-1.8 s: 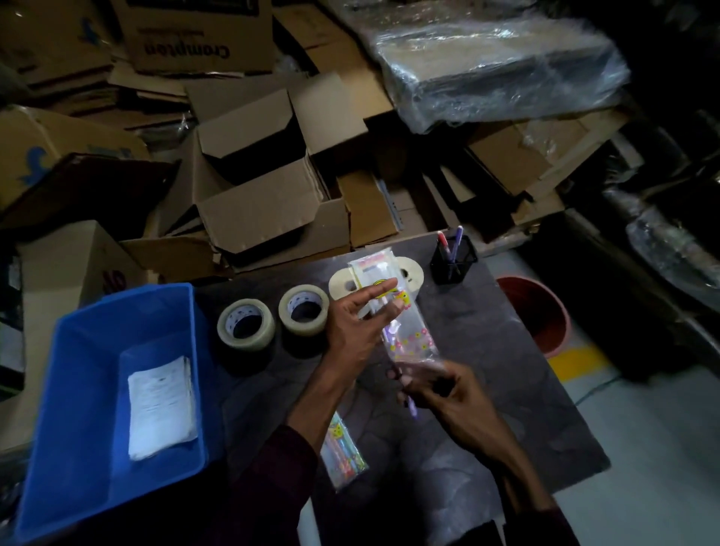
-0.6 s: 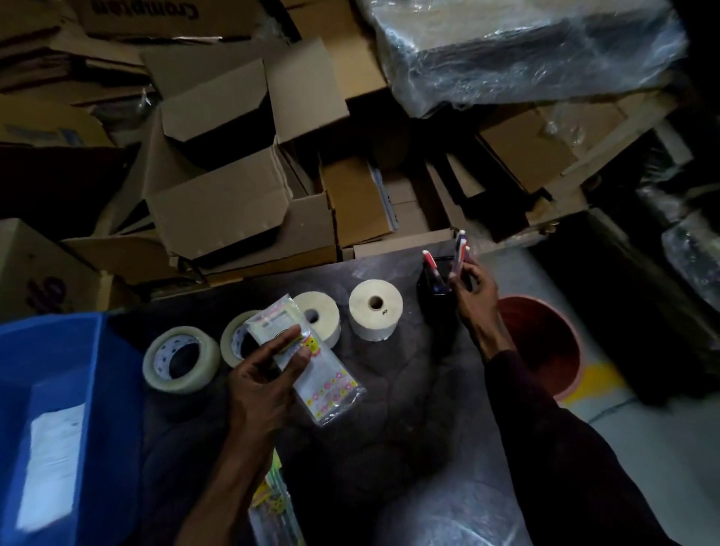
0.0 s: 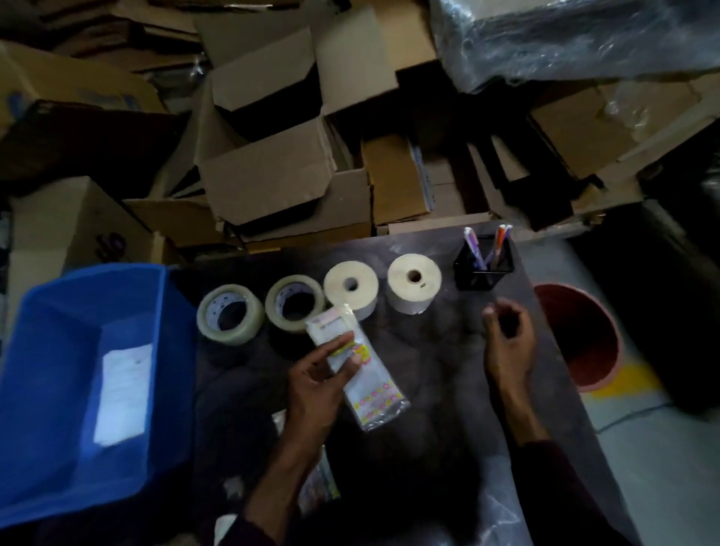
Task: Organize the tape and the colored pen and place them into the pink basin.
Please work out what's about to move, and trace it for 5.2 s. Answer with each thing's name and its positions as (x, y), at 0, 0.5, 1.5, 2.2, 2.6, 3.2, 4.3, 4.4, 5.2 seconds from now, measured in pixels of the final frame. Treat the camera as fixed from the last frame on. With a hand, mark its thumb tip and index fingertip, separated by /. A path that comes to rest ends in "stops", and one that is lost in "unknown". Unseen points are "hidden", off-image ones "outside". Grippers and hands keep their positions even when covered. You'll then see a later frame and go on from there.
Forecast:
clear printed pen packet: (358, 367) (367, 431) (399, 481) (393, 491) stops
clear printed pen packet: (313, 471) (313, 471) (303, 456) (279, 471) (284, 471) (298, 485) (318, 447) (312, 430) (344, 372)
blue and green pens: hidden hidden (315, 452) (298, 468) (304, 470) (319, 482) outside outside (541, 222)
pink and orange pens: hidden hidden (301, 453) (279, 462) (284, 458) (297, 475) (317, 446) (316, 441) (342, 388)
left hand: (357, 365)/(352, 340) (342, 433)/(344, 408) (316, 455)/(294, 455) (306, 457)/(295, 407) (301, 472)/(292, 414) (314, 481)/(294, 427) (329, 437)/(321, 377) (320, 416)/(311, 360) (352, 367)/(336, 324)
right hand: (485, 311)/(495, 302) (366, 453)/(365, 434) (396, 505)/(393, 499) outside/(320, 545) outside/(345, 538) outside/(365, 545) outside outside (521, 242)/(516, 239)

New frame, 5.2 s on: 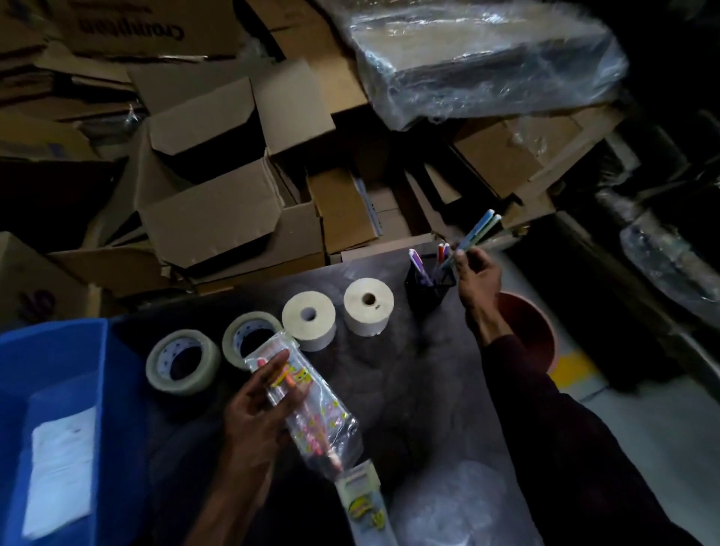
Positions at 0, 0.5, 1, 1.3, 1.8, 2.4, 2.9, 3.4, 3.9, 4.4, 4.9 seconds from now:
clear printed pen packet: (306, 403) (327, 383) (341, 368) (329, 381) (331, 440) (314, 432) (270, 388) (283, 475) (298, 462) (302, 475) outside
blue and green pens: (469, 240) (442, 265) (433, 265) stops
pink and orange pens: (306, 419) (331, 398) (345, 386) (334, 402) (336, 451) (326, 514) (470, 505) (476, 245) (446, 261) stops
left hand: (313, 396)/(294, 356) (331, 373)/(313, 338) (346, 363)/(326, 325) (339, 379)/(320, 335) (344, 438)/(324, 382) (329, 438)/(313, 380) (280, 386)/(267, 344) (298, 500)/(283, 455) (310, 472)/(296, 433) (320, 478)/(299, 444) outside/(285, 493)
right hand: (456, 258)/(451, 256) (438, 277)/(448, 259) (396, 394)/(392, 385) (371, 481)/(364, 452) (347, 521)/(347, 492) outside (459, 523)/(448, 540) (458, 259)/(448, 256) (435, 272)/(438, 264) (455, 320)/(460, 310) outside

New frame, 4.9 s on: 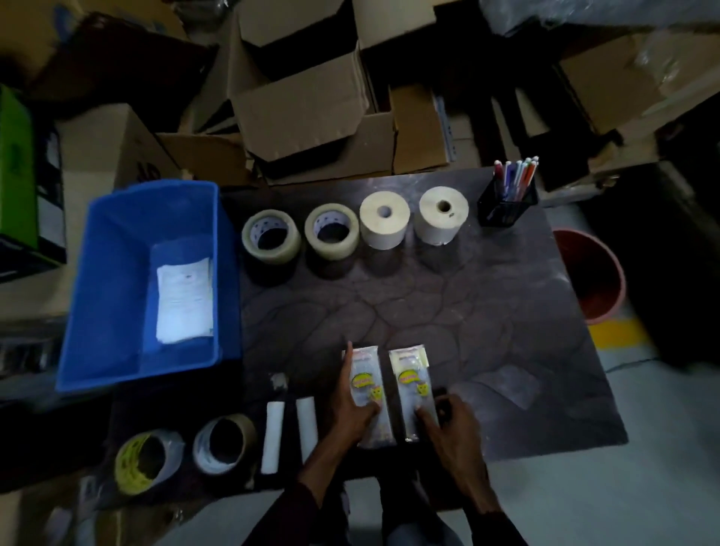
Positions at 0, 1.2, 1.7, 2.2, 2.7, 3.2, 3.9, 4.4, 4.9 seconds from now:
clear printed pen packet: (414, 392) (400, 388) (430, 380) (514, 376) (502, 351) (489, 326) (567, 286) (606, 266) (561, 282)
clear printed pen packet: (368, 394) (366, 399) (385, 381) (482, 402) (474, 365) (460, 332) (555, 279) (604, 254) (562, 272)
left hand: (383, 398)/(353, 348) (365, 415)/(364, 379) (387, 391)/(383, 359) (490, 414)/(473, 373) (477, 383)/(464, 342) (457, 348)/(450, 310) (564, 292)/(539, 265) (597, 267)/(597, 242) (555, 273)/(564, 263)
right hand: (418, 408)/(431, 414) (399, 398)/(403, 391) (434, 390)/(428, 378) (528, 396)/(527, 377) (512, 364)/(514, 346) (497, 334)/(498, 319) (583, 281)/(584, 272) (620, 258)/(630, 251) (580, 281)/(578, 273)

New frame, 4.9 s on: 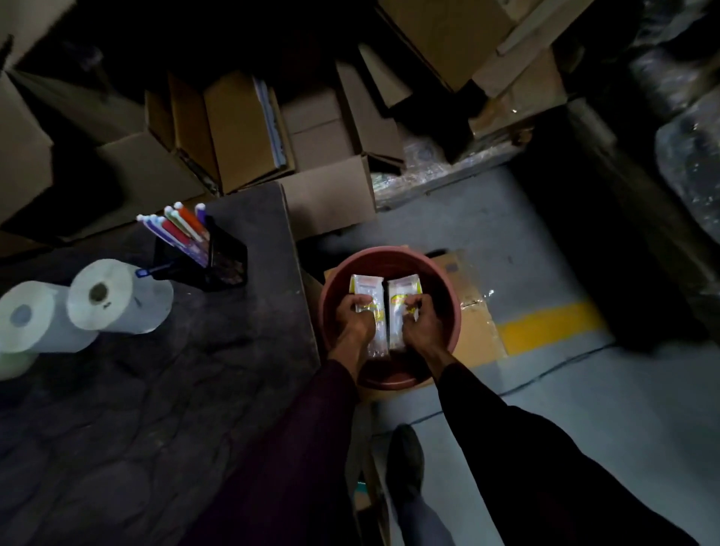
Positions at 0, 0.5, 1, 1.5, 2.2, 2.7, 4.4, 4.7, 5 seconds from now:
clear printed pen packet: (370, 315) (386, 319) stops
white paper tube: outside outside outside outside outside outside (367, 341) hidden hidden
white paper tube: outside outside outside outside outside (43, 529) hidden hidden hidden
left hand: (362, 318)/(373, 301) (362, 319)/(358, 300) outside outside outside outside (362, 307)/(360, 294) (357, 293)/(355, 283) (168, 368)/(169, 330)
right hand: (410, 317)/(408, 305) (402, 311)/(403, 305) (44, 519)/(36, 524) outside outside outside (424, 311)/(421, 285) (419, 315)/(412, 302) (339, 323)/(325, 321)

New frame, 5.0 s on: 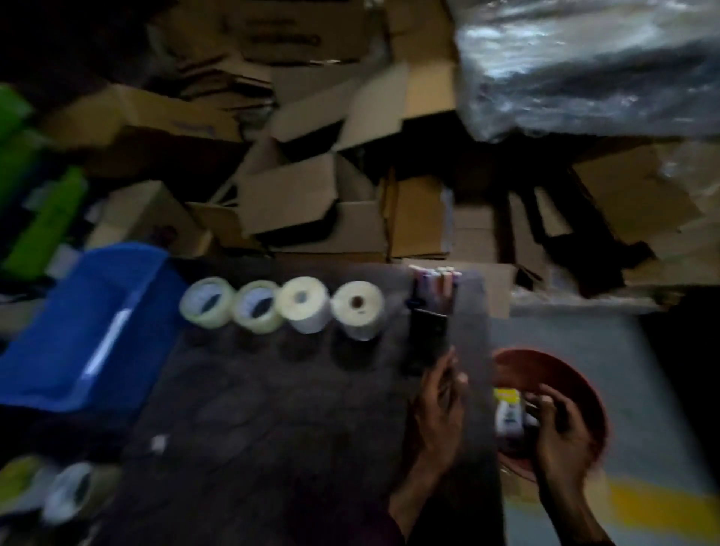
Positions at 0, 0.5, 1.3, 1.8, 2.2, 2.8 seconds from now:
tape roll with yellow core: (22, 485) (22, 485) (19, 475) (29, 469) (74, 465) (451, 412)
brown tape roll with white core: (81, 493) (81, 493) (77, 487) (83, 484) (162, 449) (529, 444)
left hand: (464, 374)/(456, 350) (32, 503)/(34, 477) (21, 479)/(20, 447) (37, 468)/(32, 448) (80, 471)/(85, 436) (470, 435)/(463, 383)
right hand: (539, 398)/(531, 391) (159, 457)/(185, 433) (54, 493)/(68, 461) (45, 503)/(74, 467) (137, 451)/(164, 424) (552, 439)/(547, 425)

